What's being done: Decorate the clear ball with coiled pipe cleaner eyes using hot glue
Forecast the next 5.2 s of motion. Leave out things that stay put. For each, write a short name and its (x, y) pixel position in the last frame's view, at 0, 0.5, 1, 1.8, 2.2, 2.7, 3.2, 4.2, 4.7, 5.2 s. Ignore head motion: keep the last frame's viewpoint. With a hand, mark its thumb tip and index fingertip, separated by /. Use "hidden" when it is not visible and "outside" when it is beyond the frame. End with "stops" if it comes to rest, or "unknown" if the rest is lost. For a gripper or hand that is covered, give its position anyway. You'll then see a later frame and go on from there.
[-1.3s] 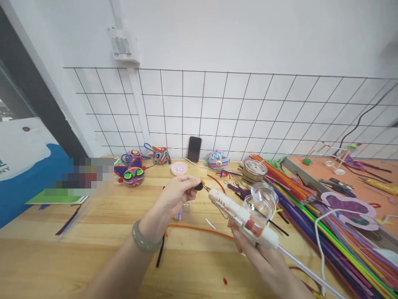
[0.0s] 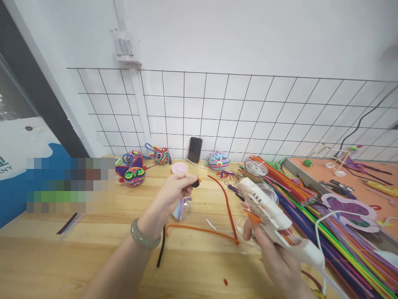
white hot glue gun: (274, 216) (220, 214) (212, 220) (216, 236) stops
black and orange pipe cleaner coil: (196, 183) (198, 184) (204, 191) (224, 211) (225, 216) (226, 234) (225, 241) (228, 236) stops
left hand: (199, 178)/(197, 182) (201, 179)/(198, 183) (208, 184)/(206, 190) (229, 203)/(225, 210) (232, 210)/(227, 216) (237, 229)/(231, 232) (237, 238)/(233, 240) (239, 232)/(234, 234) stops
right hand: (252, 227)/(248, 240) (229, 222)/(226, 210) (225, 227)/(222, 212) (236, 225)/(232, 209) (239, 221)/(233, 216) (233, 232)/(233, 228) (232, 239)/(233, 238) (234, 234)/(234, 230) stops

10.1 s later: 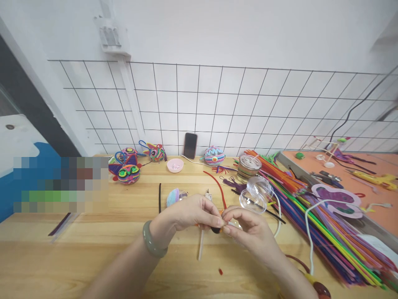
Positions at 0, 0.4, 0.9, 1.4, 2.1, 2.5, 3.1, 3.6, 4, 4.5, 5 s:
black and orange pipe cleaner coil: (216, 229) (215, 230) (215, 229) (215, 230) (215, 221) (215, 224) (215, 225) (215, 223) (215, 214) (217, 213) (222, 207)
right hand: (223, 227)/(224, 224) (222, 227)/(224, 225) (222, 228)/(224, 226) (222, 229)/(222, 227) (222, 221)/(220, 218) (221, 222)/(221, 221) (221, 223)/(222, 221) (222, 222)/(221, 220) (224, 211)/(221, 217) (223, 210)/(221, 223) (226, 207)/(223, 217)

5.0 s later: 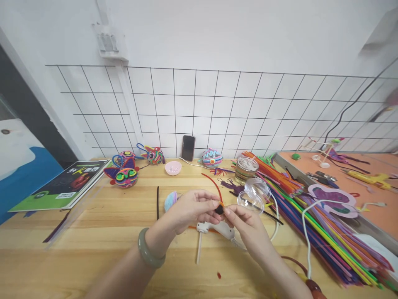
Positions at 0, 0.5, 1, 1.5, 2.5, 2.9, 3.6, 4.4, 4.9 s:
black and orange pipe cleaner coil: (220, 209) (219, 206) (219, 206) (222, 203) (212, 190) (213, 190) (221, 201) (225, 207) (224, 207)
left hand: (223, 204)/(221, 204) (222, 205)/(216, 201) (223, 207)/(218, 201) (224, 203)/(218, 198) (212, 192)/(208, 187) (213, 192)/(209, 189) (222, 201)/(218, 196) (227, 210)/(224, 204) (226, 210)/(225, 205)
right hand: (223, 209)/(220, 220) (228, 204)/(223, 220) (226, 206)/(224, 224) (232, 202)/(221, 210) (223, 212)/(223, 219) (230, 208)/(235, 226) (229, 205)/(226, 201) (229, 210)/(226, 204) (229, 211)/(225, 205)

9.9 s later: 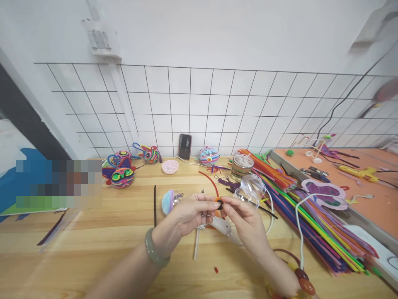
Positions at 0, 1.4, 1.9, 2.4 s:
black and orange pipe cleaner coil: (220, 204) (220, 202) (216, 199) (192, 175)
left hand: (221, 206)/(221, 205) (217, 194)/(218, 202) (217, 196)/(215, 203) (193, 174)/(194, 176)
right hand: (224, 206)/(221, 200) (224, 205)/(224, 191) (231, 199)/(225, 190) (235, 195)/(233, 190)

